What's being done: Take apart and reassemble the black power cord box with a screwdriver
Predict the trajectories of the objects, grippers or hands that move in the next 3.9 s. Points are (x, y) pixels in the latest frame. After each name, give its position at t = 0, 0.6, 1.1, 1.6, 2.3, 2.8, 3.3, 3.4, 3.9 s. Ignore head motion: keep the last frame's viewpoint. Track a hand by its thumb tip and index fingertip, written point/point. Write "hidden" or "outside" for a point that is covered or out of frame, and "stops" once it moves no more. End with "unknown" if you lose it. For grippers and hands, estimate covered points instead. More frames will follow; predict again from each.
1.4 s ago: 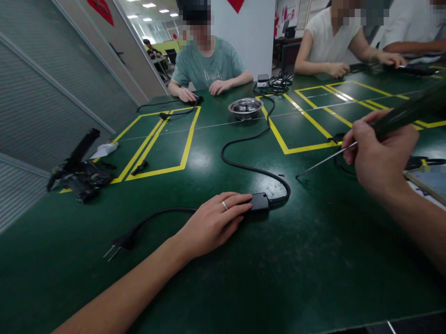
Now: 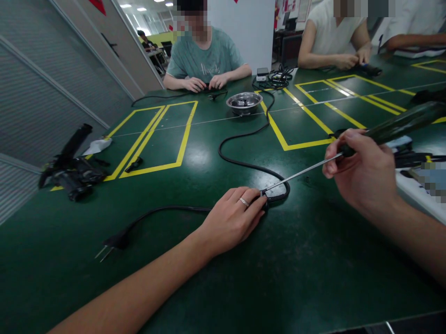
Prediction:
green-handled screwdriver: (348, 151) (344, 151) (344, 151) (340, 153) (340, 152) (335, 148) (340, 152) (339, 150) (334, 145)
left hand: (261, 213)/(267, 199) (261, 213)/(267, 199) (261, 212)/(264, 197) (262, 213)/(265, 195) (261, 211)/(260, 198) stops
right hand: (343, 135)/(349, 140) (339, 134)/(343, 140) (338, 132)/(340, 143) (336, 134)/(338, 142) (338, 132)/(335, 141) (358, 135)/(331, 131) (343, 127)/(334, 143) (342, 128)/(334, 136) (339, 131)/(330, 139)

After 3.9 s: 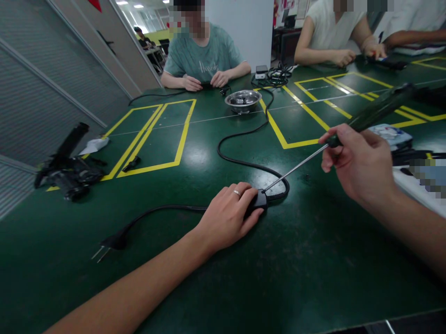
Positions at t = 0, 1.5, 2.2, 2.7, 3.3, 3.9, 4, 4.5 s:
green-handled screwdriver: (335, 141) (335, 143) (335, 141) (340, 145) (343, 147) (342, 145) (346, 149) (392, 139)
right hand: (339, 128)/(331, 136) (339, 134)/(336, 126) (333, 131)/(333, 136) (346, 125)/(337, 129) (351, 121)/(344, 131) (346, 120)/(344, 134) (351, 117)/(348, 132) (433, 94)/(429, 97)

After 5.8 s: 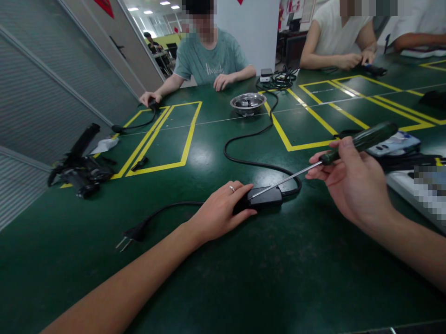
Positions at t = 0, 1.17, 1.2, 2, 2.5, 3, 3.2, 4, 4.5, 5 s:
green-handled screwdriver: (328, 159) (330, 166) (330, 166) (330, 164) (327, 162) (331, 167) (329, 167) (330, 166) (329, 166) (326, 159)
right hand: (343, 137)/(331, 145) (346, 148)/(339, 147) (345, 148)/(339, 147) (333, 149)/(327, 160) (353, 152)/(340, 134) (345, 144)/(335, 157) (359, 139)/(341, 139) (365, 136)/(348, 141) (364, 140)/(341, 128) (347, 146)/(336, 138)

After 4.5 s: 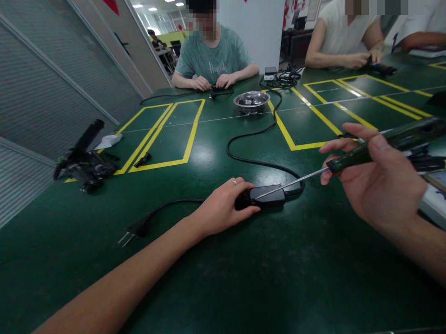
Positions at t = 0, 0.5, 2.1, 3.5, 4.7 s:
green-handled screwdriver: (335, 165) (332, 158) (336, 163) (334, 159) (334, 186)
black box top cover: (268, 194) (267, 194) (267, 194) (267, 194) (203, 156)
black box bottom shell: (268, 203) (268, 203) (268, 203) (268, 204) (205, 165)
black power cord with circuit board: (268, 198) (267, 197) (268, 197) (267, 198) (203, 160)
left hand: (258, 210)/(258, 191) (258, 209)/(258, 191) (258, 210)/(259, 192) (258, 209)/(258, 191) (202, 173)/(202, 148)
right hand: (373, 139)/(349, 127) (355, 145)/(344, 136) (354, 142)/(345, 145) (361, 139)/(339, 139) (305, 166)/(310, 164)

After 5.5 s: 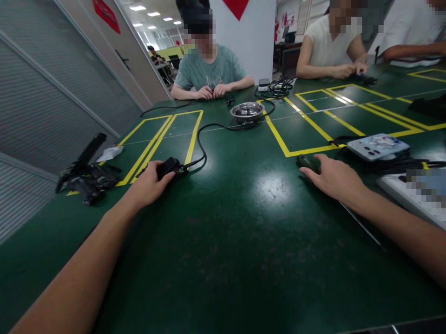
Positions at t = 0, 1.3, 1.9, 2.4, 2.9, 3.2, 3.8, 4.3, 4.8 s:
green-handled screwdriver: (328, 186) hidden hidden (339, 172) stops
black box top cover: (167, 166) (309, 169) (322, 160) (298, 165) (303, 167) stops
black box bottom shell: (169, 173) (174, 176) (171, 172) (171, 173) (171, 173) (173, 173) (265, 189) (266, 221) (261, 222)
black power cord with circuit board: (168, 170) (172, 172) (162, 170) (153, 164) (145, 161) (145, 163) (169, 169) (194, 170) (258, 217)
left hand: (174, 174)/(164, 163) (174, 178)/(170, 170) (170, 173)/(160, 168) (163, 167)/(147, 161) (157, 166)/(138, 159) (157, 167)/(138, 160) (177, 174)/(165, 166) (203, 178)/(191, 166) (260, 232)/(255, 212)
right hand: (303, 168)/(315, 159) (314, 151)/(299, 159) (332, 141)/(311, 147) (286, 172)/(284, 157) (186, 182)/(188, 173) (175, 177)/(176, 169) (271, 195)/(265, 189) (280, 234)/(268, 214) (281, 219)/(272, 213)

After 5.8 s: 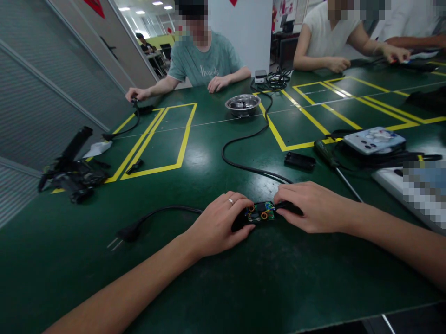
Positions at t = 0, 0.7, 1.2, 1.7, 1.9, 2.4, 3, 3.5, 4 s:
black box top cover: (300, 161) (300, 161) (300, 161) (300, 161) (300, 161) (300, 161) (300, 161) (298, 164) (301, 174)
left hand: (252, 227)/(255, 208) (252, 226)/(254, 209) (252, 227)/(253, 210) (252, 227)/(253, 210) (252, 227)/(253, 211) (251, 230)/(251, 210) (236, 218)/(236, 218) stops
right hand: (282, 213)/(277, 208) (285, 213)/(279, 210) (284, 212)/(279, 209) (283, 212)/(279, 211) (283, 213)/(278, 212) (284, 212)/(278, 213) (281, 213)/(278, 213) (292, 171)/(290, 155) (303, 181)/(297, 173)

